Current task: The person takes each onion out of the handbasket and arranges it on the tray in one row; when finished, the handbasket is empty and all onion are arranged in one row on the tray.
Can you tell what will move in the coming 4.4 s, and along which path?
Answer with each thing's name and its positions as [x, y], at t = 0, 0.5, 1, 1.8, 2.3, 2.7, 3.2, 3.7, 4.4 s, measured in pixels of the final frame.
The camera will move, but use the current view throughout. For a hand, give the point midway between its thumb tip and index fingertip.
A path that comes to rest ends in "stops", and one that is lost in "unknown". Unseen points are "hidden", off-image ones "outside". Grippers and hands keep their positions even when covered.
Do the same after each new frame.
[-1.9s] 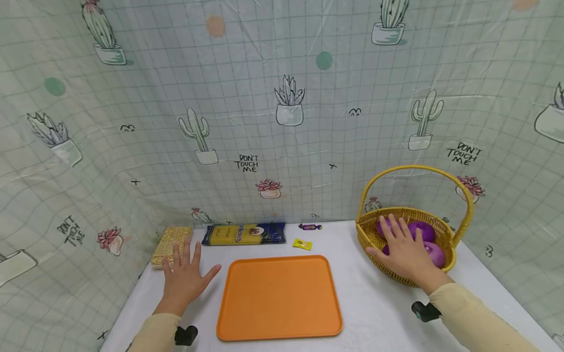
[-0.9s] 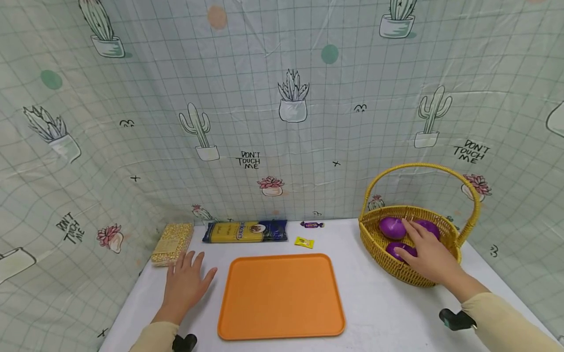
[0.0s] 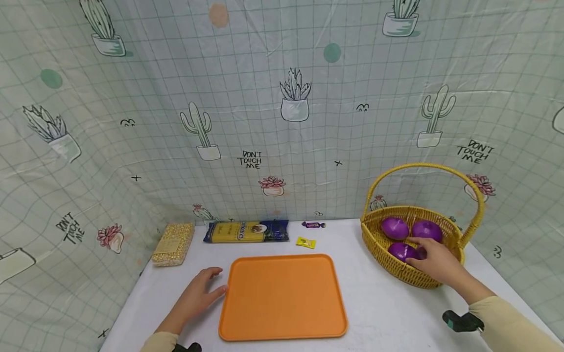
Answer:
purple onion: [403, 253] [403, 253] [401, 251] [400, 249] [400, 247] [402, 245] [402, 245] [402, 243] [393, 241]
right hand: [407, 249] [403, 249] [401, 248] [400, 249] [399, 246] [400, 244] [402, 244] [401, 242] [392, 240]

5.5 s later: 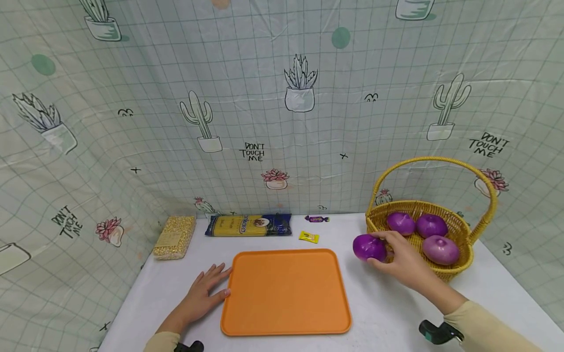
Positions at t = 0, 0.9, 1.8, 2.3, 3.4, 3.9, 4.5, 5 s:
purple onion: [369, 248] [345, 258] [318, 262] [303, 264] [275, 264] [267, 262] [258, 259] [252, 261]
right hand: [370, 246] [345, 255] [318, 261] [304, 262] [277, 262] unknown

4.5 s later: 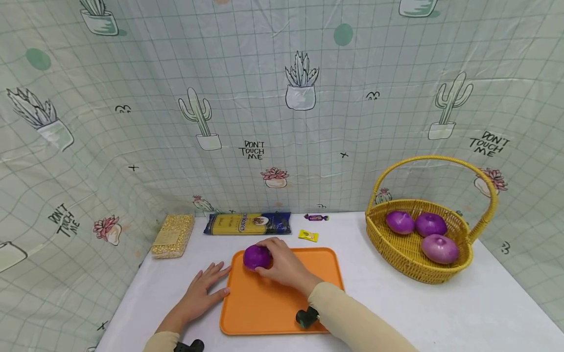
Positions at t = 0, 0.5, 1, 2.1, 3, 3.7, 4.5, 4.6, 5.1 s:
purple onion: [257, 258] [252, 260] [247, 258] stops
right hand: [259, 256] [255, 257] [251, 255] [249, 253] [257, 255] [269, 259] [291, 260] [294, 260] [302, 261]

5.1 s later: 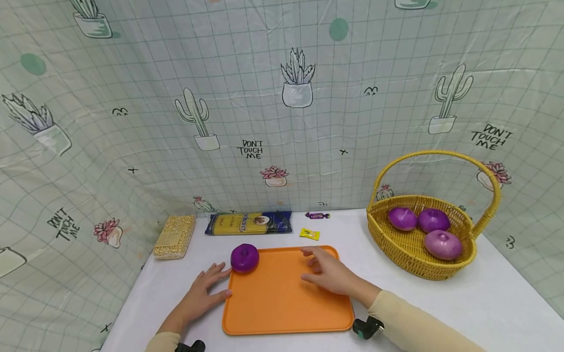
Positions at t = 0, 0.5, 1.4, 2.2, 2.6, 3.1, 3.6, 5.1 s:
right hand: [303, 260] [312, 258] [334, 255] [363, 243] [376, 234] [391, 224] [396, 219] [401, 207]

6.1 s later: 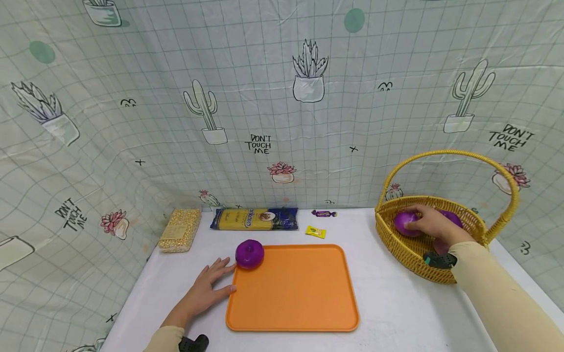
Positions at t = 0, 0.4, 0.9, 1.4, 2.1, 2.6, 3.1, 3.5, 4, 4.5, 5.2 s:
purple onion: [407, 223] [407, 224] [408, 224] [408, 224] [409, 226] [409, 228] [412, 229] [419, 229] [419, 229] [419, 230] [417, 235]
right hand: [404, 216] [404, 218] [404, 219] [404, 219] [405, 221] [405, 222] [408, 224] [414, 223] [415, 224] [414, 226] [411, 231]

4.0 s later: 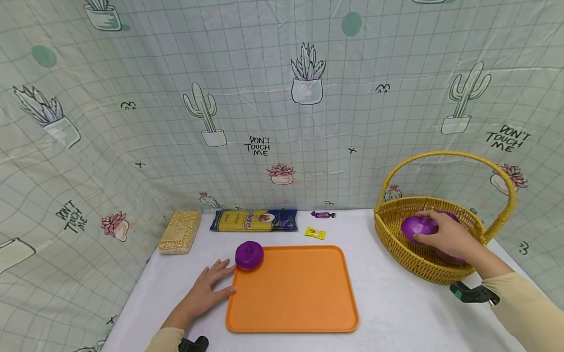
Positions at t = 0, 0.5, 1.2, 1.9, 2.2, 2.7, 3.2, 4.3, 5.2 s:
purple onion: [418, 230] [418, 231] [415, 235] [399, 245] [390, 251] [376, 259] [366, 262] [342, 267] [325, 264]
right hand: [414, 225] [413, 227] [409, 231] [393, 240] [385, 247] [372, 256] [362, 260] [339, 264] [322, 261]

